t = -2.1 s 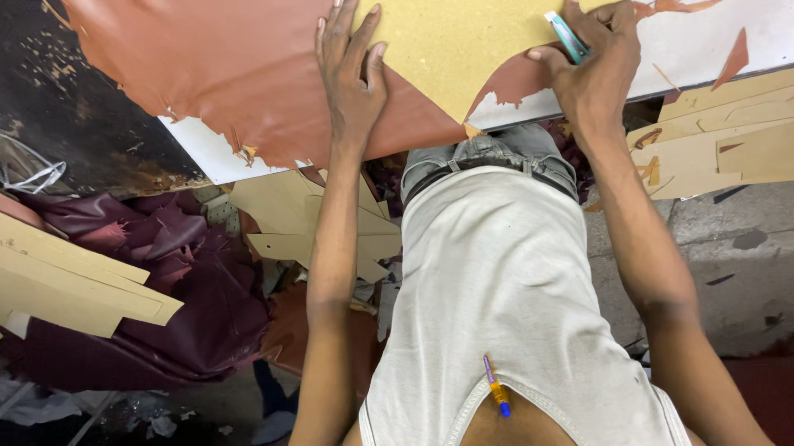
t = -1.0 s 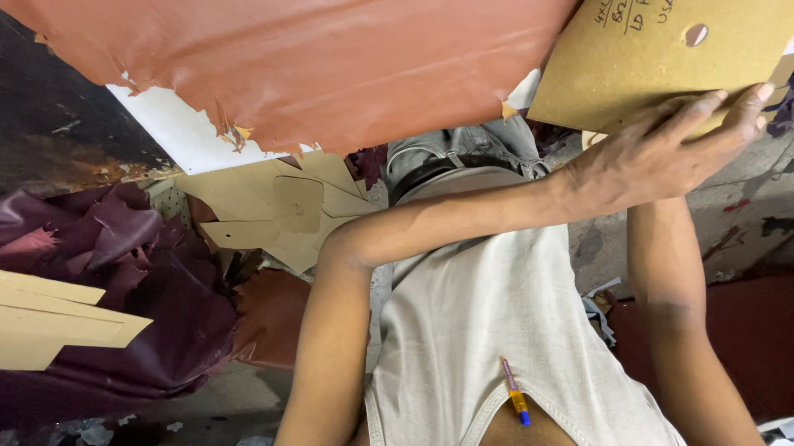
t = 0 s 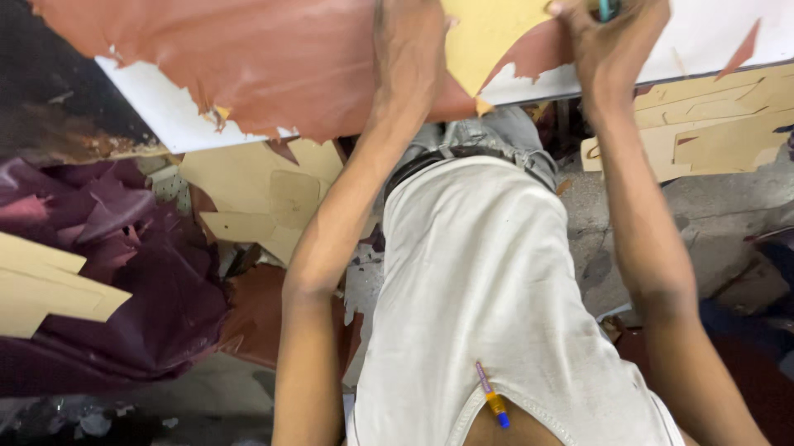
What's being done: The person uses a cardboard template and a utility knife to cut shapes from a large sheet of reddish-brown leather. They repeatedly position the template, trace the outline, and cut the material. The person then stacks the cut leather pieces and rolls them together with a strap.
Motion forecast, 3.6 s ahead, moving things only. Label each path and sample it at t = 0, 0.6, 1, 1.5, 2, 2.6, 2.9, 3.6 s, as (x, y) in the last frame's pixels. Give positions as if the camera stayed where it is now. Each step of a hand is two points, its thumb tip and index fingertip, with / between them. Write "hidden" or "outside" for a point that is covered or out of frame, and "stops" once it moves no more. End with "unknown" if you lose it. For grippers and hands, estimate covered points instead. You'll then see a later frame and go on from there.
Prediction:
teal utility knife: (604, 9) (651, 54) (548, 128) (660, 18) outside outside hidden hidden
cardboard template with curved edge: (486, 31) outside outside outside outside outside outside outside
left hand: (458, 30)/outside (451, 63)/outside (437, 68)/outside (452, 61)/outside outside (506, 4)/outside outside outside
right hand: outside (616, 28)/(655, 2) (533, 78)/(565, 45) (634, 5)/outside outside outside outside outside

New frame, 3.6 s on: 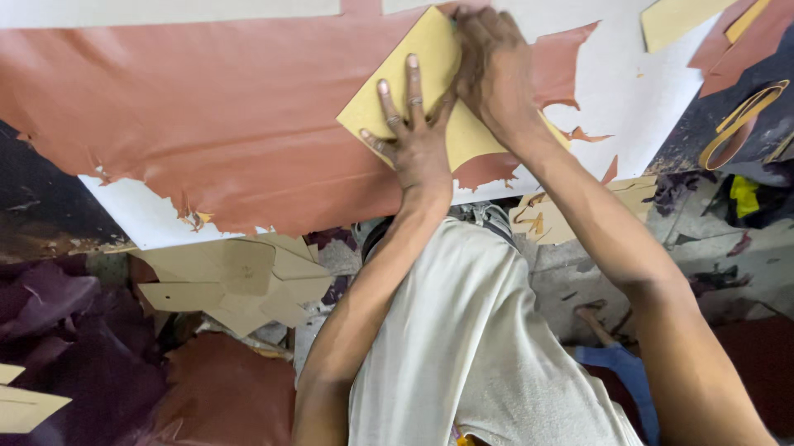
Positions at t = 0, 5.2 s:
cardboard template with curved edge: (434, 99) (344, 121)
left hand: (411, 129)/(459, 76) (334, 108)/(314, 78)
right hand: (484, 50)/(465, 25) (589, 170)/(594, 162)

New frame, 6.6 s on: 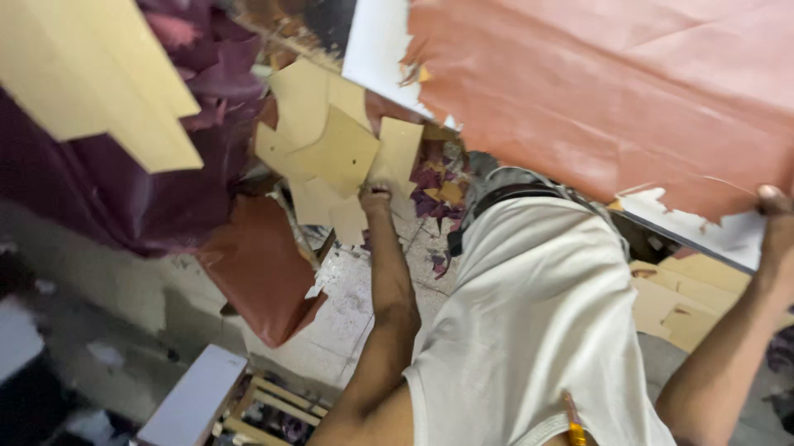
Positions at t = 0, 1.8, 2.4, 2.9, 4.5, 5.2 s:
cut reddish-brown leather panel: hidden (723, 148) (748, 140) (769, 160) hidden hidden
leather strip with yellow backing: hidden hidden hidden (760, 85) outside hidden
right hand: (742, 187)/(783, 190) outside/(792, 200) outside outside outside outside

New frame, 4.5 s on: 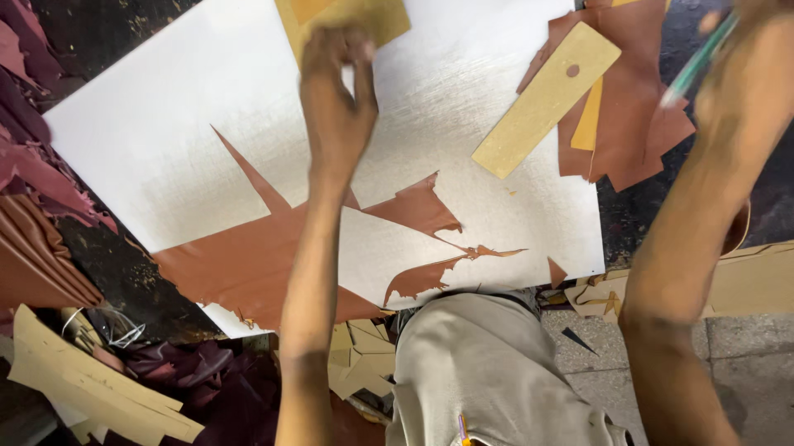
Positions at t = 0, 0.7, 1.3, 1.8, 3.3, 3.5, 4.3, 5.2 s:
teal utility knife: (698, 59) (479, 237) (533, 279) (367, 157) (520, 238) (527, 237) hidden hidden
large reddish-brown leather sheet: (248, 270) (248, 270) (278, 290) (278, 279) (373, 239) (354, 256) (324, 287) (324, 287)
left hand: (366, 51)/(361, 54) (514, 344)/(524, 321) (284, 312)/(260, 302) (267, 303)/(253, 306) unknown
right hand: (705, 21)/(706, 6) (490, 251)/(474, 229) (539, 285)/(546, 283) (375, 174)/(374, 162) (502, 244)/(508, 247) (504, 244)/(517, 247) (443, 90)/(450, 80) (514, 151)/(518, 147)

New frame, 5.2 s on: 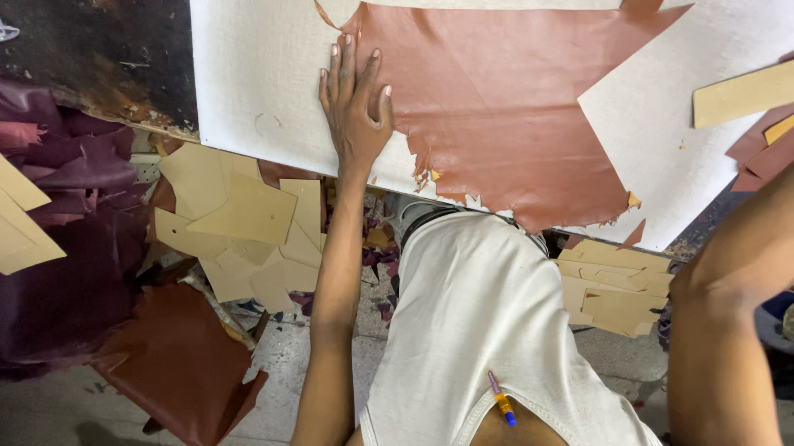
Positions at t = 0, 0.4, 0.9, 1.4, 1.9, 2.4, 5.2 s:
teal utility knife: hidden (697, 110) (613, 10) (599, 120) (576, 148) (590, 134) (443, 68)
large reddish-brown leather sheet: (496, 105) (496, 105) (496, 105) (496, 105) (496, 105) (496, 105) (510, 154)
notched rectangular cardboard template: hidden (614, 72) (495, 62) (488, 70) (484, 76) (489, 75) (512, 88)
left hand: (385, 88)/(377, 52) (387, 94)/(380, 56) (405, 123)/(394, 83) (397, 130)/(393, 95) (384, 131)/(387, 99) (376, 128)/(368, 95) (400, 120)/(382, 111)
right hand: (713, 109)/(727, 106) (701, 45)/(717, 42) (575, 9)/(587, 8) (579, 121)/(587, 110) (555, 145)/(572, 122) (569, 128)/(579, 113) (445, 72)/(454, 61)

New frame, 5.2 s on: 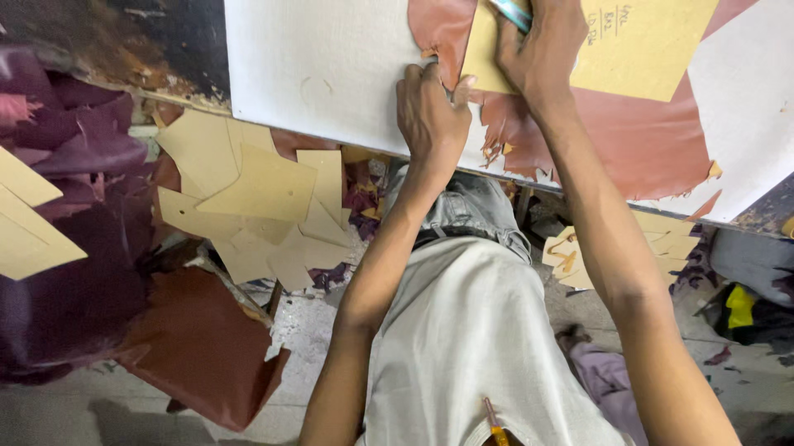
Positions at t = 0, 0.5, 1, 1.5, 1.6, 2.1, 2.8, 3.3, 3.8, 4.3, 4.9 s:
teal utility knife: (511, 12) (499, 25) (499, 31) (496, 13) (495, 11) (590, 30) (661, 96) (672, 161) (664, 109) (645, 106) (657, 67)
notched rectangular cardboard template: (595, 37) (589, 55) (584, 60) (597, 12) (598, 13) (585, 11) (567, 6) (561, 26) (558, 19) (551, 16) (564, 14)
left hand: (464, 78)/(441, 67) (461, 87)/(433, 56) (451, 113)/(437, 89) (447, 109)/(441, 90) (463, 105)/(466, 83) (450, 90)/(456, 69) (442, 87)/(446, 65) (472, 95)/(458, 54) (463, 101)/(452, 64) (428, 98)/(432, 77) (437, 103)/(449, 76)
right hand: (513, 18)/(526, 4) (485, 27)/(516, 24) (470, 38)/(498, 24) (460, 29)/outside (460, 30)/outside (578, 22)/(581, 4) (638, 91)/(660, 68) (652, 123)/(668, 107) (647, 98)/(660, 79) (641, 121)/(654, 73) (636, 91)/(678, 27)

